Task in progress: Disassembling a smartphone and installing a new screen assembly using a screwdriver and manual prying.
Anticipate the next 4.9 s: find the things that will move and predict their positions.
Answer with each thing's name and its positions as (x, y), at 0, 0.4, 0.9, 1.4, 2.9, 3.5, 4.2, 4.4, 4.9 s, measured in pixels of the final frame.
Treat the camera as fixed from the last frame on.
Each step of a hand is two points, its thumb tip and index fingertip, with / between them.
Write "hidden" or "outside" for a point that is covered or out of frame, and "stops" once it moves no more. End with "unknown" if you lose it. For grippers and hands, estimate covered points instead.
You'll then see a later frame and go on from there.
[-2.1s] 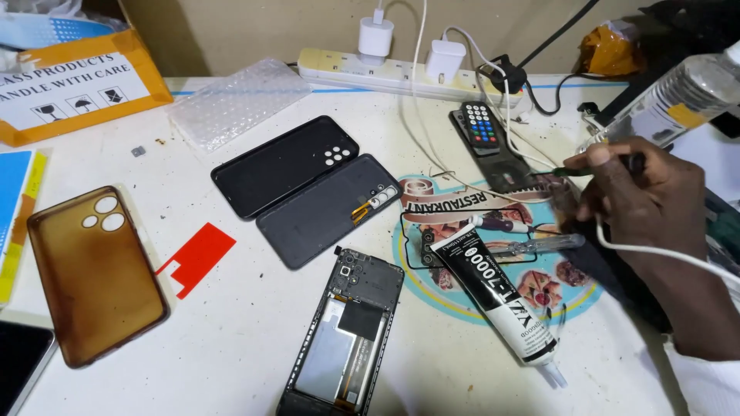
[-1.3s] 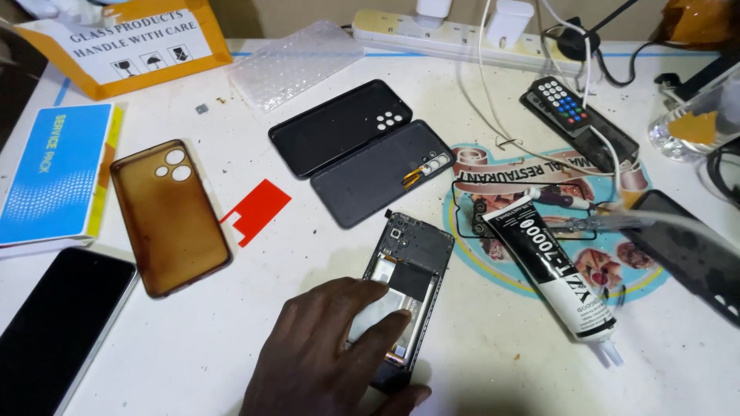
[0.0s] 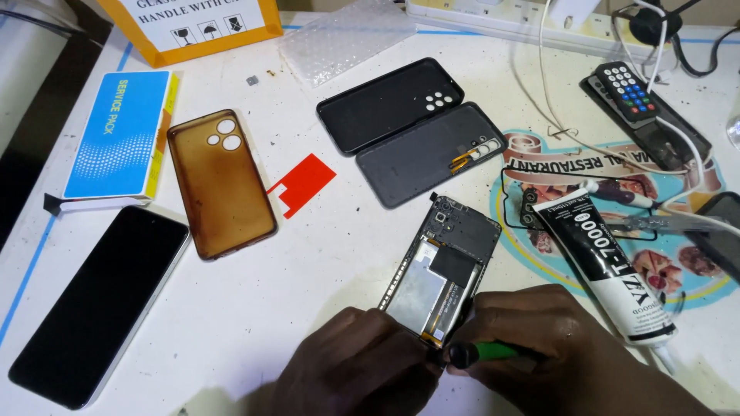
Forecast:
green and black screwdriver: (480, 352) (473, 376) hidden hidden (594, 293) (585, 290) (606, 319) (602, 326) (595, 325)
translucent amber phone case: (222, 184) (222, 184) (222, 184) (212, 173) (248, 231) (247, 235) (242, 229) stops
left hand: (435, 356)/(426, 363) (411, 350)/(437, 358) (404, 367)/(407, 352) (264, 236)/(284, 210) (253, 149)/(263, 141) (259, 146)/(269, 148) (431, 312)/(401, 275) (430, 308)/(403, 270) (429, 305)/(405, 270)
right hand: (453, 369)/(443, 355) (450, 366)/(438, 371) (444, 373)/(470, 373) (461, 356)/(455, 355) (575, 279)/(523, 281) (555, 274)/(518, 278) (574, 325)/(577, 289) (585, 332)/(586, 294) (582, 332)/(585, 299)

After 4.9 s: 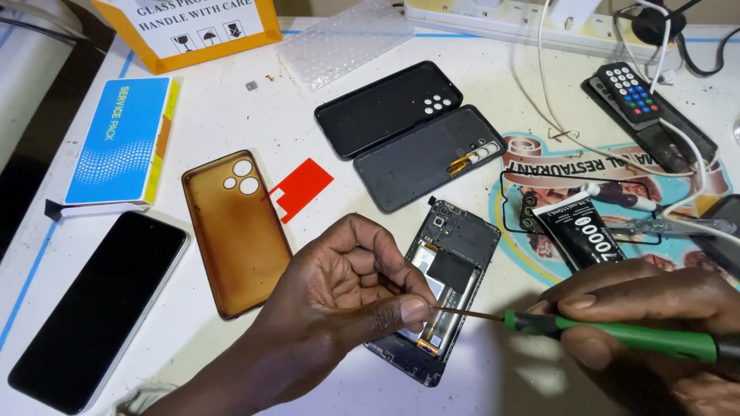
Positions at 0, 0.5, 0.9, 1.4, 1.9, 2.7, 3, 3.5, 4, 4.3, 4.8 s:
green and black screwdriver: (590, 330) (587, 328) (591, 323) (605, 344) (562, 399) (469, 398) (466, 390) (458, 384) (461, 383) (462, 383) (455, 391)
left hand: (421, 310)/(398, 275) (424, 309)/(397, 274) (416, 299)/(404, 263) (444, 372)/(423, 353) (427, 374)/(424, 373) (427, 393)/(419, 392) (439, 395)/(447, 375) (390, 377)/(427, 388) (391, 383)/(433, 389) (395, 382)/(444, 387) (400, 378)/(439, 388)
right hand: (577, 338)/(580, 305) (576, 335)/(580, 305) (577, 331)/(581, 298) (590, 345)/(588, 318) (501, 386)/(510, 378) (498, 406)/(483, 406) (427, 414)/(495, 382) (470, 384)/(505, 369) (468, 398)/(474, 371) (464, 383)/(517, 380) (461, 391)/(481, 378)

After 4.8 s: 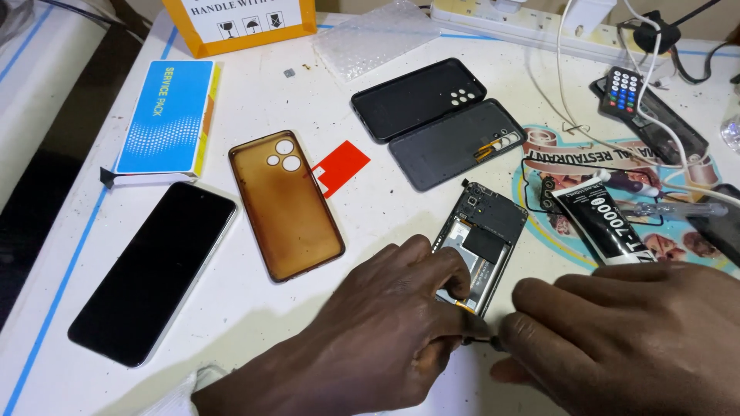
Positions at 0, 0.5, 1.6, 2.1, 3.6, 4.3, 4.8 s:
green and black screwdriver: (497, 342) (548, 321) (465, 269) (475, 258) (617, 174) (669, 176) outside
translucent amber phone case: (286, 206) (286, 206) (283, 204) (289, 218) (307, 185) stops
black phone case: (419, 102) (419, 102) (419, 102) (419, 102) (376, 18) (377, 99) (371, 102)
gray phone back cover: (457, 144) (457, 144) (457, 144) (457, 144) (442, 104) (427, 150) (417, 149)
black and white T-7000 glue tube: (604, 225) (604, 225) (604, 225) (604, 225) hidden (671, 193) outside
left hand: (445, 334)/(480, 342) (420, 290)/(447, 271) (337, 209)/(324, 192) (334, 228)/(339, 197) (381, 91)/(389, 85) (398, 124)/(393, 119) (509, 327)/(467, 206)
right hand: (503, 341)/(521, 329) (539, 335)/(506, 315) (500, 324)/(458, 275) (488, 287)/(461, 265) (625, 218)/(592, 175) (654, 206)/(648, 142) (711, 180)/outside

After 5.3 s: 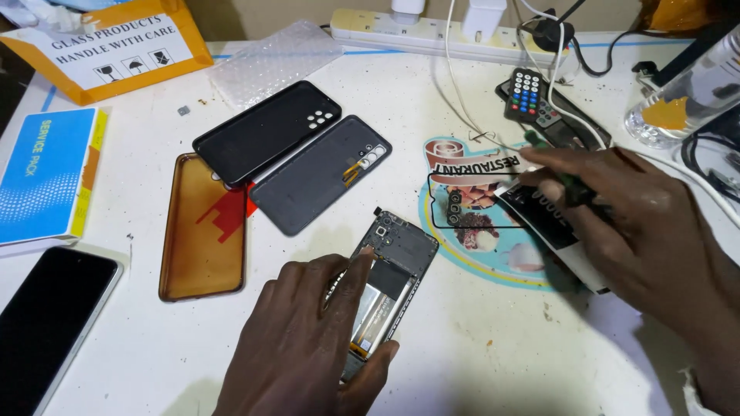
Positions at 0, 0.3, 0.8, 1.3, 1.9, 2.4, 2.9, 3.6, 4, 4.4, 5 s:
green and black screwdriver: (561, 176) (549, 189) (461, 210) (455, 214) (469, 206) (466, 206) (440, 203) (480, 177) (495, 166) (508, 179) (511, 180)
opened smartphone with exposed internals: (376, 295) (374, 296) (372, 287) (369, 293) (374, 296) (373, 297) (377, 297) (397, 275) (414, 274) (439, 273) (422, 248)
black and white T-7000 glue tube: (557, 225) (528, 203) (559, 229) stops
left hand: (391, 346)/(367, 249) (385, 353)/(349, 246) (379, 352)/(339, 248) (374, 354)/(360, 270) (366, 323)/(369, 264) (371, 341)/(373, 268) (371, 327)/(376, 262) (331, 340)/(385, 251) (360, 344)/(400, 264) (386, 358)/(390, 282) (346, 302)/(371, 260)
right hand: (551, 193)/(529, 153) (539, 201)/(519, 164) (446, 264)/(439, 210) (433, 264)/(428, 208) (442, 255)/(447, 198) (443, 252)/(446, 199) (398, 302)/(428, 189) (422, 291)/(470, 165) (429, 291)/(491, 167) (440, 276)/(500, 168) (442, 259)/(503, 166)

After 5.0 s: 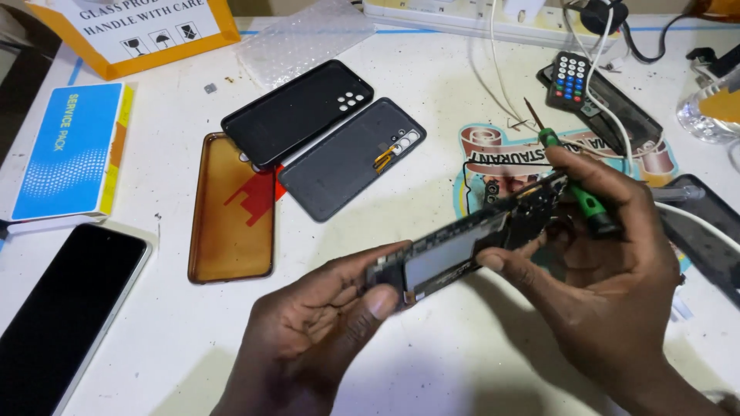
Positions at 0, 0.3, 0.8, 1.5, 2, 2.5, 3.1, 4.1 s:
green and black screwdriver: (569, 173) (553, 195) (551, 191) (534, 189) (528, 192) (509, 192) (528, 239) (563, 187)
opened smartphone with exposed internals: (465, 243) (447, 251) (457, 246) (449, 256) (437, 276) (456, 318) (400, 301) (378, 309)
left hand: (389, 297)/(411, 253) (364, 270)/(399, 245) (390, 313)/(398, 235) (358, 280)/(400, 240) (385, 297)/(411, 282) (421, 366)/(446, 310) (418, 353)/(411, 265) (369, 288)/(452, 296)
right hand: (485, 255)/(558, 158) (480, 256)/(531, 169) (496, 245)/(527, 164) (489, 252)/(516, 172) (471, 272)/(513, 181) (475, 293)/(502, 214) (519, 240)/(506, 222) (531, 214)/(507, 213)

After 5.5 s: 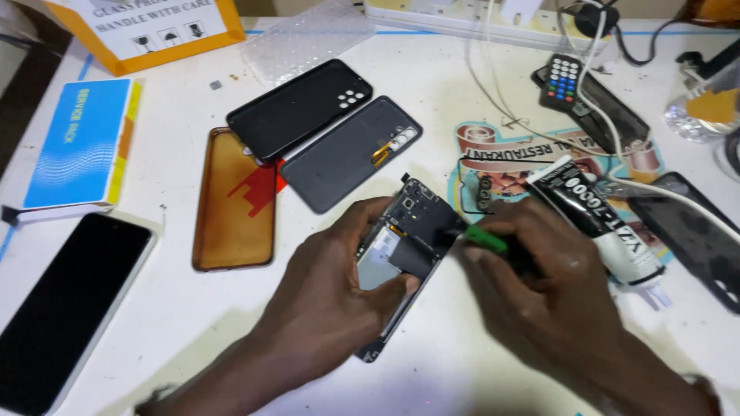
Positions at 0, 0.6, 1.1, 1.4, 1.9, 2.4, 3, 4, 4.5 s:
green and black screwdriver: (491, 243) (647, 259) (639, 281) (634, 295) (625, 322) (546, 212) (510, 247) (537, 261) (523, 283)
opened smartphone with exposed internals: (399, 260) (421, 252) (430, 259) (439, 291) (439, 291) (434, 287) (428, 295) (438, 295) (440, 292)
gray phone back cover: (351, 155) (351, 155) (351, 155) (351, 155) (362, 147) (379, 178) (392, 194) (392, 200) (393, 200)
black and white T-7000 glue tube: (597, 224) (608, 215) outside outside (722, 245) stops
left hand: (405, 280)/(404, 210) (429, 299)/(420, 195) (435, 306)/(428, 203) (431, 249)/(418, 198) (375, 164)/(381, 168) (421, 207)/(414, 214) (435, 232)/(425, 255) (432, 244)/(434, 259) (431, 238)/(436, 258)
right hand: (472, 250)/(475, 236) (595, 272)/(633, 229) outside outside (609, 290)/(628, 310) (504, 223)/(500, 222) (461, 239)/(511, 258) (517, 251)/(530, 266) (500, 246)/(532, 273)

